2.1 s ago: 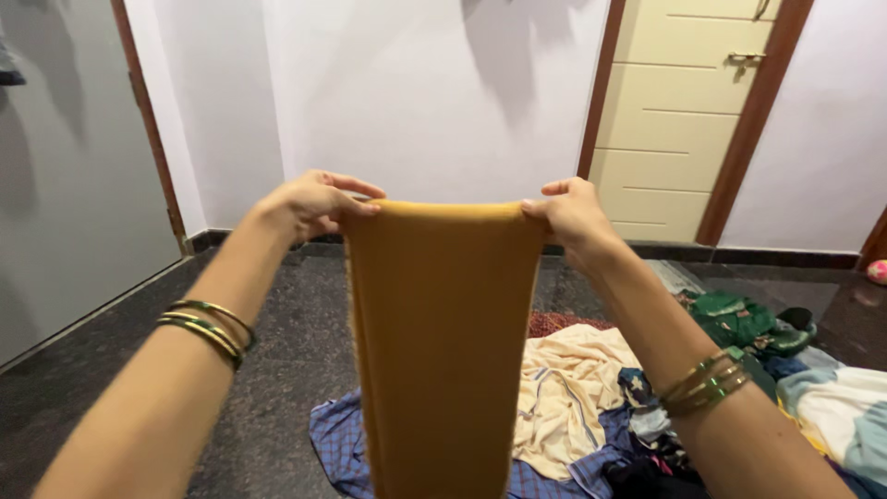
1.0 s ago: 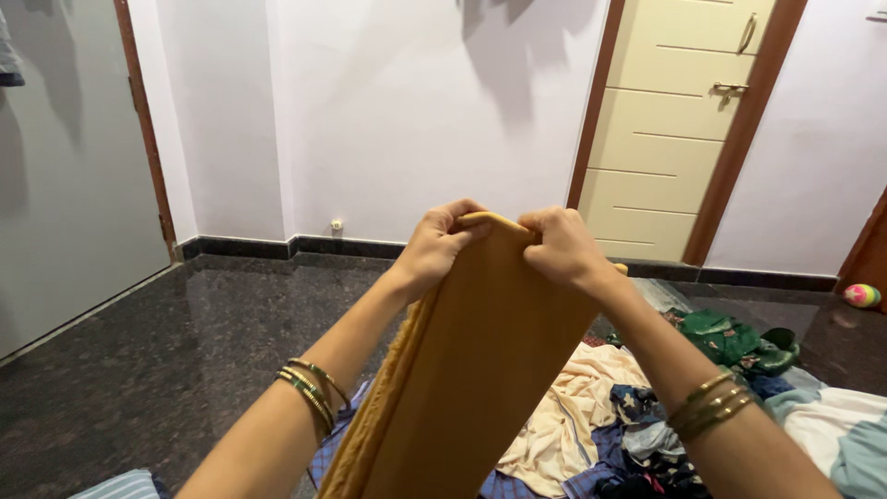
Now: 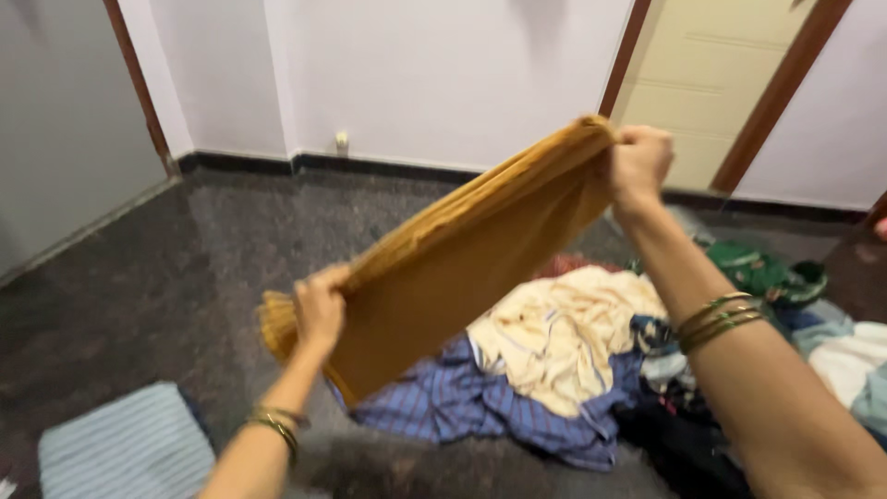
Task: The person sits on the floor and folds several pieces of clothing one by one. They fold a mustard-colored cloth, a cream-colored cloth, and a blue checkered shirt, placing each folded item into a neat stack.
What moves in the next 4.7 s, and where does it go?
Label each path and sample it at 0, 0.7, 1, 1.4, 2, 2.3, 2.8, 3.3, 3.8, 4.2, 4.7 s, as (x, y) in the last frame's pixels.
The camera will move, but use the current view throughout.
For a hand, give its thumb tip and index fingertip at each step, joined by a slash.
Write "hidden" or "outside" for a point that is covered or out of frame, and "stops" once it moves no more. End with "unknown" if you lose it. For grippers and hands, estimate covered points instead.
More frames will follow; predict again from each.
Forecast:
mustard yellow cloth: (450, 263) (477, 444) (486, 421) (494, 413) (452, 401) (464, 398) (464, 407) (490, 428) (502, 421) (518, 427) (512, 433)
left hand: (331, 289)/(347, 266) (384, 460)/(376, 447) (364, 438)/(336, 416) (373, 432)/(356, 402) (377, 408)/(357, 365) (368, 399)/(356, 385) (366, 414)/(341, 407) (359, 425)/(364, 424) (458, 427)/(457, 398) (483, 440)/(467, 394) (479, 410)/(471, 382)
right hand: (616, 143)/(611, 155) (599, 461)/(611, 454) (598, 441)/(608, 424) (427, 396)/(422, 381) (397, 380)/(398, 372) (387, 345)/(392, 335) (468, 413)/(477, 381) (437, 419)/(450, 385) (414, 439)/(418, 408) (468, 452)/(466, 420) (522, 442)/(529, 410)

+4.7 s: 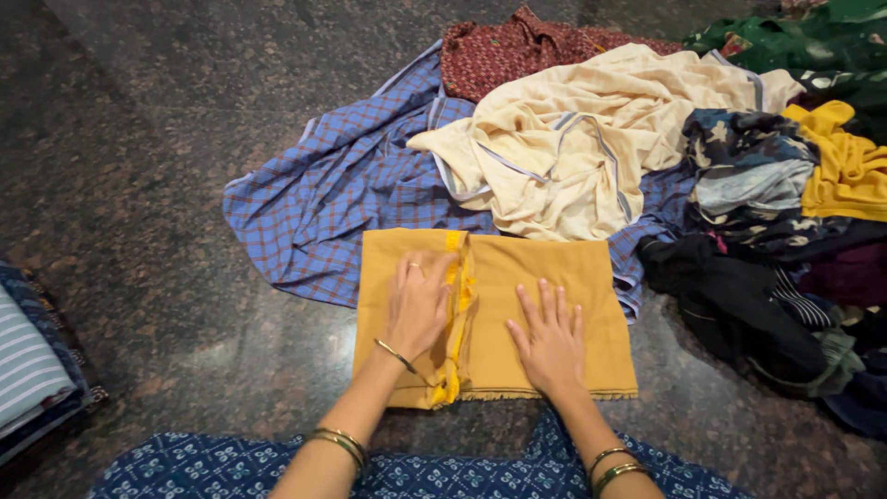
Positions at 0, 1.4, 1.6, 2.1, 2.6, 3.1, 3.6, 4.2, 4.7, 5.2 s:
mustard yellow cloth: (496, 316) (412, 314) (430, 300) (422, 280) (457, 300) (414, 297) (432, 292) outside outside outside
left hand: (451, 290)/(441, 253) (381, 315)/(347, 296) (377, 317)/(354, 308) (401, 290)/(413, 287) (397, 277)/(402, 251) (371, 299)/(355, 309) (392, 285)/(405, 259) outside outside outside
right hand: (509, 326)/(521, 286) (411, 292)/(420, 272) (384, 324)/(387, 275) (398, 378)/(399, 301) (487, 227)/(484, 208) (396, 323)/(396, 279) (482, 291)/(476, 279) outside (11, 354)/(17, 305) outside

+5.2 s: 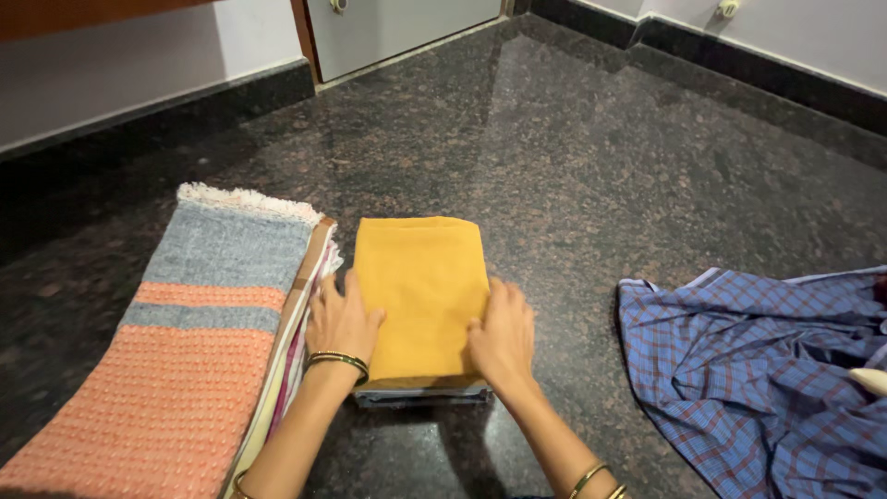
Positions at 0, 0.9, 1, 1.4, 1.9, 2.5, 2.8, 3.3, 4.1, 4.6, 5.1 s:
mustard yellow cloth: (420, 298) (393, 284) stops
cream cloth with blue border: (870, 381) (870, 381) (870, 381) (870, 381) outside hidden hidden hidden hidden hidden hidden
left hand: (378, 318)/(350, 279) (504, 395)/(476, 350) (554, 423)/(529, 388) outside outside outside outside unknown
right hand: (475, 316)/(493, 272) (515, 452)/(512, 402) outside/(606, 450) outside outside outside outside unknown

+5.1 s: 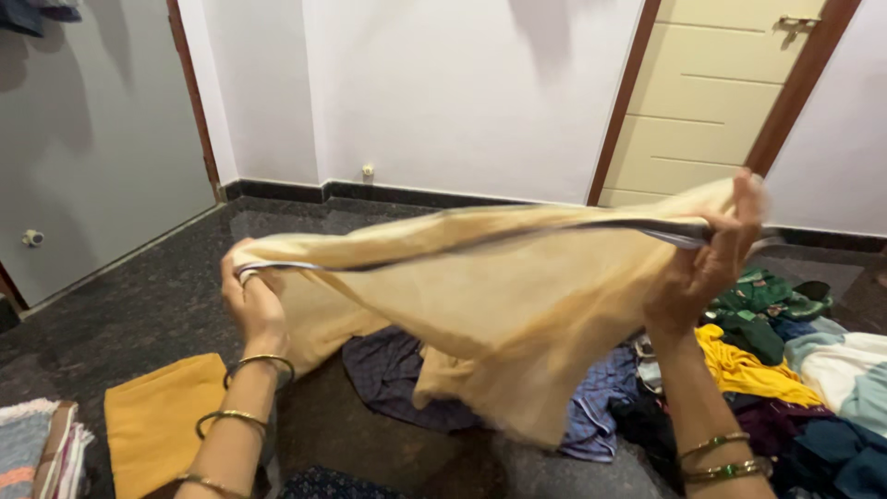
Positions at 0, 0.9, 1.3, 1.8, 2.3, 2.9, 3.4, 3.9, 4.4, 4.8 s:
cream cloth with blue border: (485, 298) (451, 339) (441, 333) (451, 328) (448, 355) (469, 311) (455, 342) (476, 293) (460, 290) (477, 286)
left hand: (251, 271)/(255, 244) (351, 249)/(359, 241) (297, 264)/(304, 263) (310, 281)/(315, 284) (337, 309)/(340, 321) (370, 404)/(371, 401) (379, 314)/(376, 325) (353, 288)/(356, 297) (323, 298)/(322, 309) (444, 304)/(439, 306)
right hand: (666, 252)/(660, 241) (569, 363)/(567, 355) (594, 325)/(601, 316) (635, 297)/(629, 297) (645, 464)/(612, 445) (641, 374)/(641, 360) (602, 377)/(601, 364) (649, 360)/(657, 350) (688, 342)/(683, 342) (592, 334)/(590, 327)

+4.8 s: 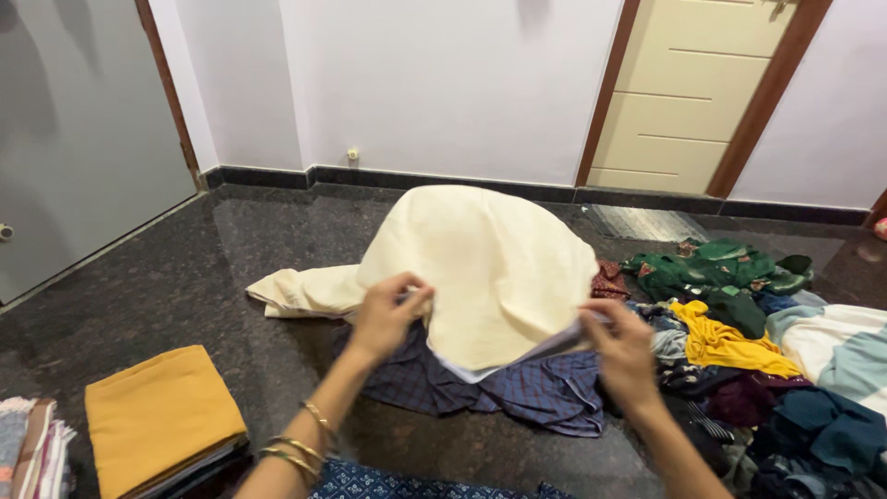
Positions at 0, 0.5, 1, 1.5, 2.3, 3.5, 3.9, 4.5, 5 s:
cream cloth with blue border: (464, 270) (411, 283) (491, 289) (392, 304) (483, 298) (456, 312) (429, 291) (389, 379) (381, 383)
left hand: (431, 290)/(427, 292) (467, 313)/(459, 299) (396, 315)/(387, 315) (480, 312)/(487, 299) (302, 224)/(303, 207) (260, 306)/(289, 303) (279, 303)/(296, 305) (426, 278)/(455, 287) (469, 392)/(474, 388)
right hand: (583, 316)/(580, 310) (510, 300)/(501, 300) (781, 262)/(772, 275) (519, 306)/(510, 303) (738, 281)/(727, 273) (644, 340)/(639, 341) (558, 331)/(566, 318) (533, 318)/(516, 308) (500, 332)/(489, 338)

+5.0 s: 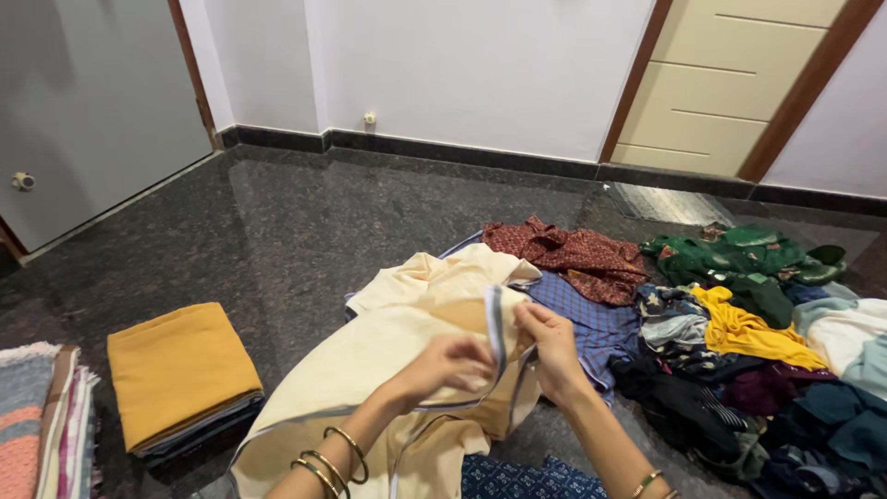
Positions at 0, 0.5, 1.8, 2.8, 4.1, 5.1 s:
cream cloth with blue border: (395, 353) (420, 367) (380, 360) (400, 359) (403, 243) (486, 295)
left hand: (485, 367)/(490, 364) (434, 279)/(428, 280) (490, 306)/(492, 284) (503, 337)/(489, 321) (344, 158)/(335, 163) (360, 275)/(360, 273)
right hand: (518, 309)/(506, 315) (519, 319)/(510, 312) (520, 267)/(523, 264) (540, 193)/(550, 197) (741, 212)/(751, 221) (726, 256)/(733, 261)

